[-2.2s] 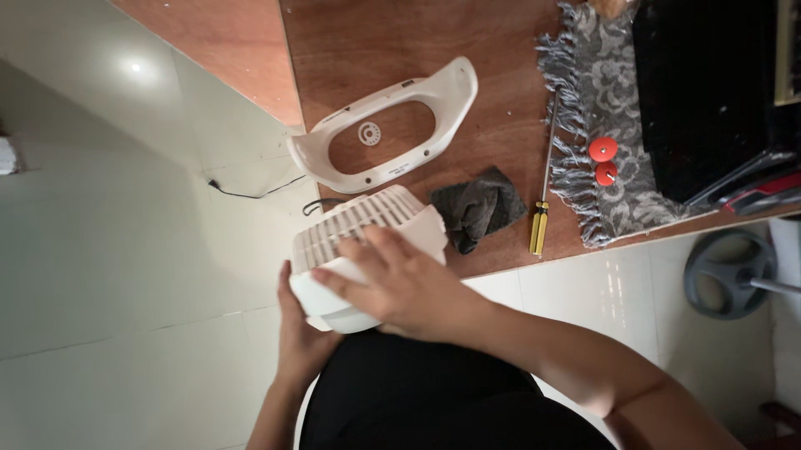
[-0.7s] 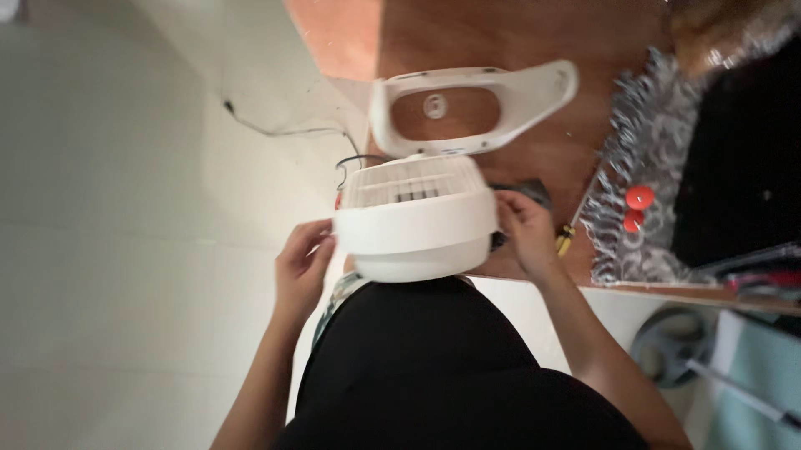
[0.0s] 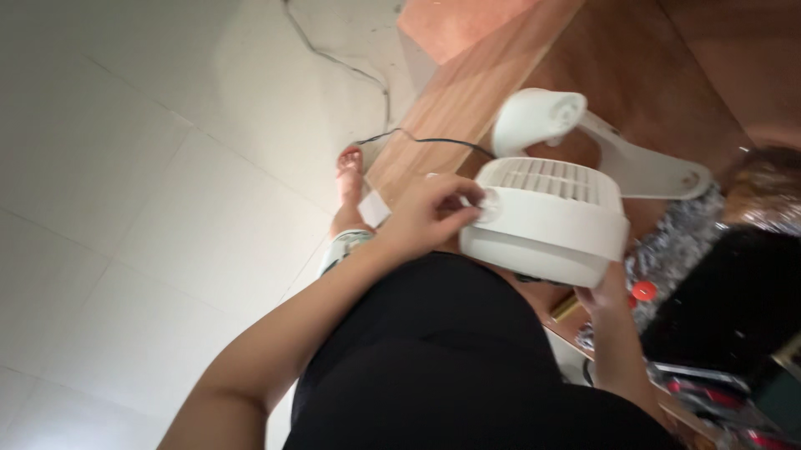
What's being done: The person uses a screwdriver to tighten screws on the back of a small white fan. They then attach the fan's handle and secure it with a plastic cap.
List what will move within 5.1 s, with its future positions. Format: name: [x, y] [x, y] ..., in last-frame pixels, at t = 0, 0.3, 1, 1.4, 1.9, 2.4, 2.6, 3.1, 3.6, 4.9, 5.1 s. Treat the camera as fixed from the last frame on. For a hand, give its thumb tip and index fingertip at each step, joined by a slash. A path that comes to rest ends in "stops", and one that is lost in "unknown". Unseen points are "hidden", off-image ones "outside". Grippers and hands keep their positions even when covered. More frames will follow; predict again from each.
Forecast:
white fan head: [546, 222] [508, 218] [451, 205] [422, 200] [407, 182] [405, 179] [407, 181] [382, 174] [325, 174] [513, 249] [518, 247]
small white plastic disc: [557, 130] [557, 130] [557, 130] [562, 132] [562, 244] [560, 243] [551, 239] [558, 245] [543, 250] [640, 216] [635, 207]
left hand: [474, 212]/[476, 196] [471, 221]/[452, 179] [440, 246]/[445, 145] [425, 237]/[410, 146] [413, 221]/[402, 131] [412, 220]/[397, 130] [415, 223]/[399, 132] [395, 208]/[386, 141] [348, 206]/[329, 150] [468, 253]/[518, 191] [473, 257]/[518, 195]
right hand: [598, 238]/[582, 226] [577, 239]/[572, 230] [562, 149]/[570, 149] [552, 131]/[559, 131] [556, 235]/[557, 229] [556, 233]/[555, 226] [549, 230]/[543, 220] [553, 238]/[548, 232] [535, 247]/[539, 244] [634, 229]/[647, 222] [632, 218]/[641, 216]

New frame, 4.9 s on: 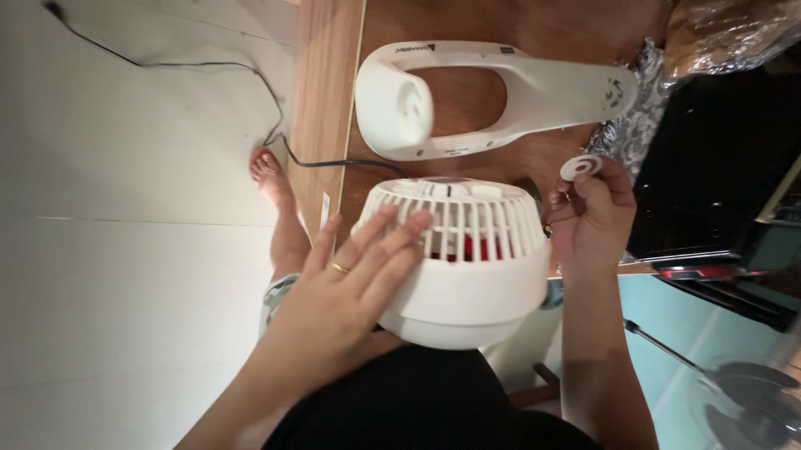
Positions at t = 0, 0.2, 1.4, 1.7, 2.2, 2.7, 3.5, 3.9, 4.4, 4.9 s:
white fan head: [456, 262] [457, 263] [467, 211] stops
white U-shaped fan stand: [482, 100] [482, 100] [482, 100] [482, 100] [498, 71] [502, 68] [532, 57] [560, 54] [589, 66] [622, 78]
small white plastic disc: [581, 167] [573, 158] [572, 141] [598, 114] [580, 111] [590, 101] [599, 100] [601, 96] stops
left hand: [397, 336]/[416, 251] [401, 354]/[417, 259] [581, 142]/[579, 118] [593, 117]/[589, 92] [566, 102]/[575, 88] [569, 97]/[577, 83] [586, 97]/[588, 83] [597, 95]/[617, 72] [592, 89]/[609, 74] [578, 99]/[599, 72]
right hand: [580, 178]/[592, 164] [574, 166]/[583, 159] [593, 137]/[611, 120] [571, 124]/[607, 102] [563, 121]/[585, 123] [565, 122]/[598, 133] [573, 122]/[603, 131] [573, 120]/[599, 128] [581, 114]/[615, 102] [577, 113]/[608, 100]

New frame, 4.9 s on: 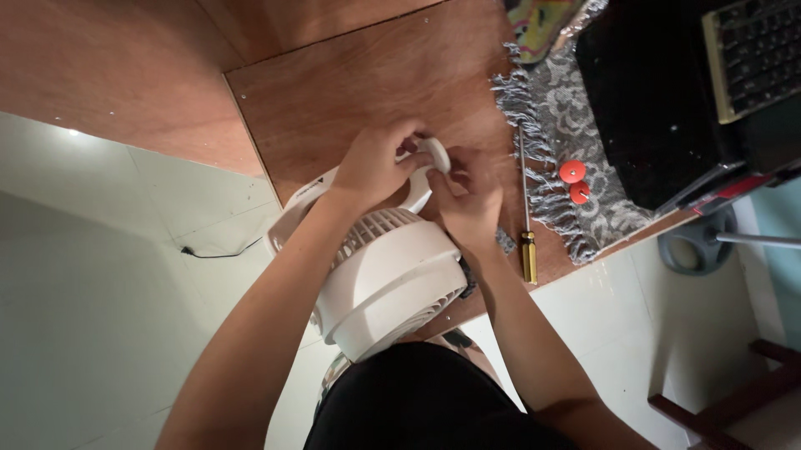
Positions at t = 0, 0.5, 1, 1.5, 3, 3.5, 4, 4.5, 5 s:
white fan head: [388, 283] [388, 283] [393, 285] [379, 282] [329, 353] [326, 353] [325, 355] stops
white U-shaped fan stand: [357, 194] [364, 220] stops
left hand: [428, 162]/[429, 136] [404, 188]/[393, 143] [420, 292]/[393, 238] [433, 323]/[388, 246] [361, 421]/[282, 378] [365, 422]/[284, 381] [362, 423]/[283, 384] [361, 423]/[280, 383] [359, 422]/[274, 383]
right hand: [434, 171]/[448, 149] [525, 206]/[538, 181] [580, 162]/[583, 153] [558, 135]/[570, 135] [418, 310]/[418, 302] [417, 313]/[418, 305] [413, 303]/[414, 296] [411, 308]/[410, 302] [410, 312]/[404, 306]

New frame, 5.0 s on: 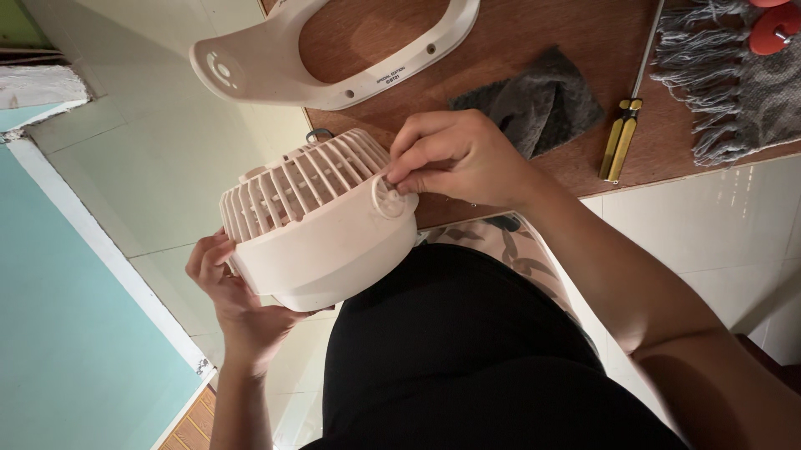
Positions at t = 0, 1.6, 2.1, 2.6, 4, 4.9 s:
right hand: [399, 192]/[391, 182] [509, 113]/[503, 82] outside unknown

